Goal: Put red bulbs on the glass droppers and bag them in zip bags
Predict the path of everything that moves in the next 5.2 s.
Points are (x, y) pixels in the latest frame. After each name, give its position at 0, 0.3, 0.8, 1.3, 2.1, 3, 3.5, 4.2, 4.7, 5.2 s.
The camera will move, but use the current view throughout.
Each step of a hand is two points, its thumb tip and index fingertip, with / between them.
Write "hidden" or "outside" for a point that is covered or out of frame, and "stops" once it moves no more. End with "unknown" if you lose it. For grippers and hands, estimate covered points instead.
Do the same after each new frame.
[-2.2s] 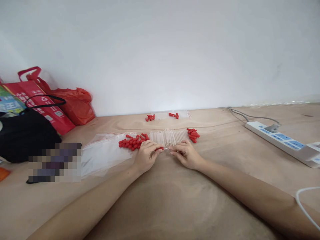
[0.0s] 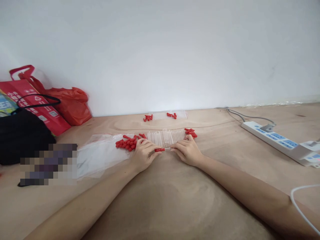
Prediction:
red rubber bulb: (159, 150) (160, 151) (178, 120) (197, 131) hidden hidden (195, 131) stops
glass dropper tube: (170, 149) (169, 151) (185, 128) (203, 135) hidden hidden (202, 140) stops
red rubber bulb: hidden hidden hidden hidden hidden (190, 135) (172, 147) (173, 146) (172, 146) (172, 148)
glass dropper tube: hidden hidden hidden hidden hidden hidden hidden (155, 137) (162, 147) (164, 149)
left hand: (161, 152)/(161, 150) (159, 150)/(161, 151) (159, 152)/(159, 145) (159, 151)/(159, 146) (159, 152)/(159, 147) (160, 149)/(156, 144) (156, 138)/(153, 140) (156, 136)/(155, 138) (155, 149)/(161, 147) (159, 151)/(163, 149)
right hand: (172, 149)/(172, 149) (171, 151)/(169, 149) (187, 130)/(185, 130) (200, 135)/(202, 139) (187, 132)/(190, 133) (183, 133)/(184, 134) (173, 149)/(168, 146) (173, 147)/(170, 147) (172, 149)/(168, 146) (171, 152)/(167, 148)

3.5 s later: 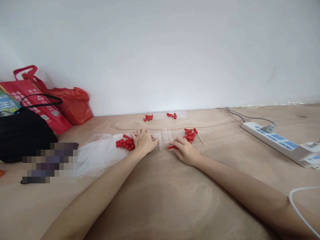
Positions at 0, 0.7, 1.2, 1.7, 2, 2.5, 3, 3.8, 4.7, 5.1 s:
red rubber bulb: (172, 147) (173, 146) (172, 146) (172, 148) (172, 150) (172, 153) (172, 154) (172, 154) (202, 123) (202, 129)
glass dropper tube: hidden (155, 137) (161, 147) (163, 148) (164, 150) (164, 153) (165, 154) (165, 155) (203, 135) (204, 138)
left hand: (156, 138)/(153, 140) (156, 135)/(155, 138) (155, 149)/(160, 147) (159, 150)/(163, 149) (160, 152)/(163, 151) (159, 153)/(164, 153) (160, 154)/(164, 154) (162, 155)/(165, 156) (160, 149)/(161, 149) (160, 150)/(160, 152)
right hand: (172, 149)/(168, 146) (173, 147)/(170, 147) (172, 149)/(168, 146) (171, 152)/(167, 148) (172, 152)/(167, 151) (172, 154)/(167, 154) (170, 157)/(169, 156) (169, 158)/(169, 156) (200, 127)/(198, 122) (198, 132)/(199, 126)

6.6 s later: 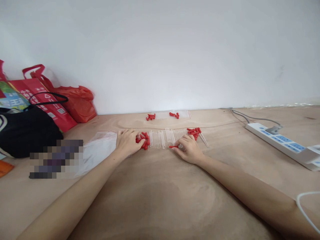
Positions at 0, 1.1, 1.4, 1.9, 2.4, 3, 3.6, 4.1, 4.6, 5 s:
red rubber bulb: (173, 147) (175, 144) (175, 143) (175, 146) (175, 149) (174, 151) (174, 153) (175, 144) (205, 120) (199, 127)
glass dropper tube: hidden (163, 136) (164, 142) (166, 148) (166, 149) (167, 152) (167, 153) (166, 147) (207, 134) (204, 136)
left hand: (144, 140)/(139, 141) (164, 136)/(160, 140) (161, 142)/(161, 143) (161, 150)/(165, 149) (161, 151)/(166, 149) (161, 152)/(167, 153) (162, 154)/(168, 155) (163, 151)/(167, 147) (164, 153)/(165, 147) (165, 154)/(165, 153)
right hand: (174, 149)/(177, 149) (175, 147)/(173, 144) (176, 145)/(172, 143) (176, 150)/(172, 149) (174, 152)/(169, 149) (174, 153)/(170, 153) (172, 156)/(169, 155) (170, 149)/(172, 144) (202, 123)/(203, 122) (198, 128)/(200, 125)

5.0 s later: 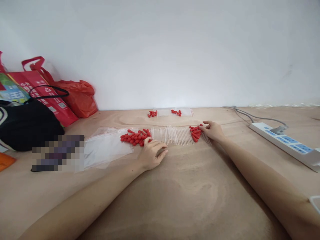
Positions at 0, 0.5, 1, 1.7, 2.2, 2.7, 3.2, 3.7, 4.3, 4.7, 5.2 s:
red rubber bulb: hidden hidden hidden (147, 139) (163, 151) (162, 146) (163, 146) (164, 147) (164, 153) stops
glass dropper tube: hidden hidden hidden hidden (176, 133) (178, 132) (173, 146) (172, 148) (173, 152) stops
left hand: (167, 151)/(167, 150) (163, 147)/(163, 148) (151, 140)/(150, 135) (151, 137)/(148, 139) (162, 153)/(163, 150) (162, 148)/(162, 148) (163, 147)/(165, 148) (165, 149)/(167, 149) (166, 153)/(167, 155) (167, 155)/(167, 158) (167, 155)/(167, 157)
right hand: (200, 126)/(202, 123) (195, 126)/(197, 129) (174, 135)/(180, 136) (176, 134)/(179, 137) (176, 135)/(179, 136) (178, 130)/(179, 132) (183, 149)/(176, 147) (180, 151)/(175, 149) (181, 152)/(175, 153) (178, 154)/(176, 156) (175, 154)/(175, 159)

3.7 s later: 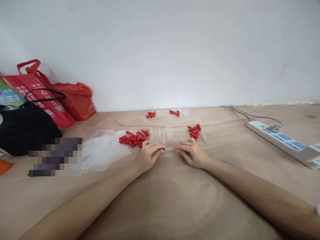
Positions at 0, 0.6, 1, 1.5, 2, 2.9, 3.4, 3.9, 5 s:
red rubber bulb: (162, 149) (162, 154) (162, 155) (162, 155) (163, 146) (201, 127) hidden hidden (202, 127)
glass dropper tube: (170, 149) (171, 153) (171, 155) (171, 155) (174, 147) (206, 135) hidden hidden (207, 136)
red rubber bulb: hidden hidden hidden hidden hidden hidden hidden (197, 130) (178, 146)
glass dropper tube: hidden hidden hidden hidden hidden hidden hidden (162, 136) (165, 146)
left hand: (164, 150)/(165, 150) (165, 154)/(165, 156) (165, 156)/(166, 159) (166, 156)/(166, 158) (165, 155)/(166, 142) (162, 152)/(163, 153) (160, 150)/(156, 153) (165, 137)/(161, 136) (159, 147)/(162, 147)
right hand: (179, 152)/(173, 150) (179, 153)/(173, 154) (176, 155)/(174, 157) (173, 155)/(173, 159) (177, 148)/(178, 150) (204, 132)/(206, 135) (193, 130)/(194, 129) (193, 129)/(194, 130) (177, 149)/(176, 148)

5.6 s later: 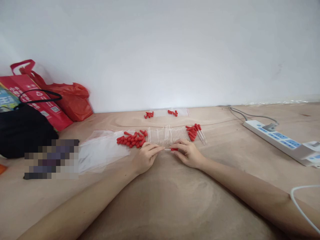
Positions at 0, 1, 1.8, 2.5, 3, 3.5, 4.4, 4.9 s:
red rubber bulb: (174, 149) (174, 155) (174, 153) (203, 118) (203, 126) (200, 127) stops
glass dropper tube: (166, 149) (167, 155) (167, 154) (207, 132) (207, 136) stops
red rubber bulb: hidden hidden hidden hidden hidden hidden (141, 135) (146, 130)
left hand: (159, 151)/(166, 149) (162, 155)/(167, 156) (164, 155)/(166, 155) (165, 155)/(166, 155) (165, 155)/(165, 157) (152, 143)/(149, 143) (146, 136)/(142, 136) (146, 132)/(143, 134)
right hand: (174, 152)/(169, 150) (172, 158)/(170, 156) (172, 156)/(172, 155) (199, 121)/(200, 121) (199, 126)/(201, 127) (181, 135)/(186, 136) (169, 135)/(172, 135) (178, 137)/(179, 139)

